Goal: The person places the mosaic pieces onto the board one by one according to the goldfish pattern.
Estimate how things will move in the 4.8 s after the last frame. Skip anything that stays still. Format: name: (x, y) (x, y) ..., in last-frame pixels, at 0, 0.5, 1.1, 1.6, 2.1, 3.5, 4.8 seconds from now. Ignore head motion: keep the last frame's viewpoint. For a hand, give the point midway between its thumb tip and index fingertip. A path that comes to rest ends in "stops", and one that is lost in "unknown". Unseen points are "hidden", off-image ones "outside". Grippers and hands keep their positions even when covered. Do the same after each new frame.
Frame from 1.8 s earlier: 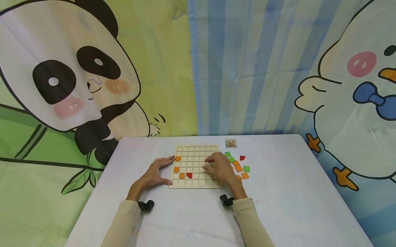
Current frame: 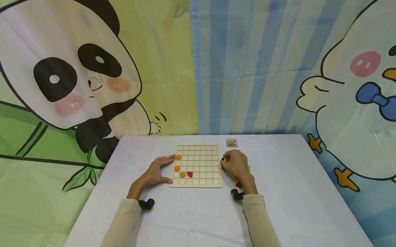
black and white eye tile: (223, 159) (213, 162) (203, 165) (198, 166) (194, 167) (190, 169) (190, 168)
right hand: (221, 160) (210, 163) (201, 167) (195, 168) (191, 169) (190, 167) (230, 166)

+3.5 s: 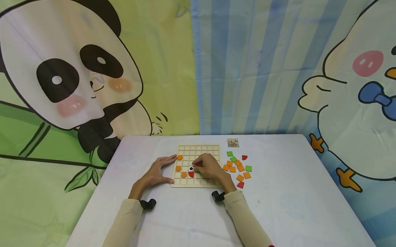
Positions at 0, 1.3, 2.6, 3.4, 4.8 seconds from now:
orange square tile: (247, 175) (247, 175) (247, 172) (234, 169) (206, 163)
right hand: (191, 167) (232, 166) (246, 174) (234, 171) (204, 164)

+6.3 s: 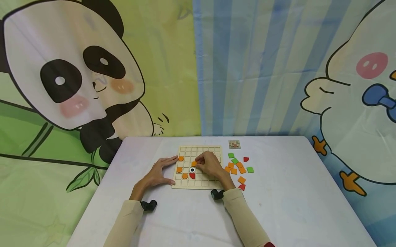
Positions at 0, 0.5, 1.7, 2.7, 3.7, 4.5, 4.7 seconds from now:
red quarter-circle tile: (246, 159) (246, 159) (246, 159) (246, 159) (241, 153) (218, 155) (213, 157)
right hand: (194, 164) (192, 164) (213, 158) (245, 158) (238, 154) (215, 156) (210, 158)

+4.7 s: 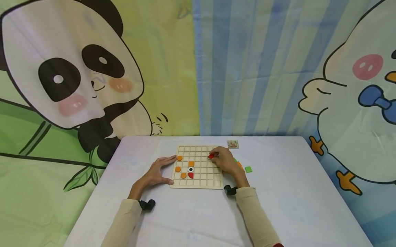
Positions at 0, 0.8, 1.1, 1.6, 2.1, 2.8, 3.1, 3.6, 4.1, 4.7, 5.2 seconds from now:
red quarter-circle tile: (211, 156) (197, 157) (194, 157) stops
right hand: (208, 157) (195, 159) (191, 157) (191, 157) (190, 158) (190, 158) (196, 156) (215, 158) (234, 162) (238, 165) (240, 164)

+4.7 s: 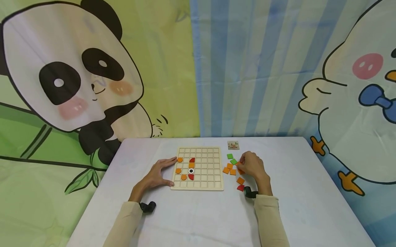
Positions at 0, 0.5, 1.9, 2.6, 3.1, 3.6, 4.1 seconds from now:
orange square tile: (239, 166) (239, 166) (210, 172) (199, 176) stops
right hand: (238, 166) (240, 165) (208, 174) (197, 178) (194, 178) (195, 178) (207, 172)

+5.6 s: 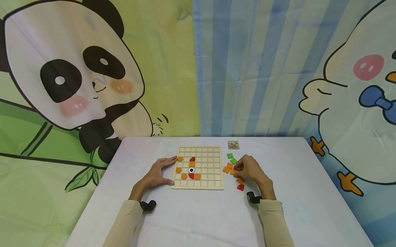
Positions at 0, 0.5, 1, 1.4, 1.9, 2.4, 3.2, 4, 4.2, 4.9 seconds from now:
orange square tile: (233, 172) (233, 169) (228, 169) (223, 168) (213, 170) (204, 171) (199, 170) stops
right hand: (233, 174) (233, 171) (228, 171) (222, 171) (213, 172) (203, 173) (199, 170) (197, 171) (199, 170) (222, 165)

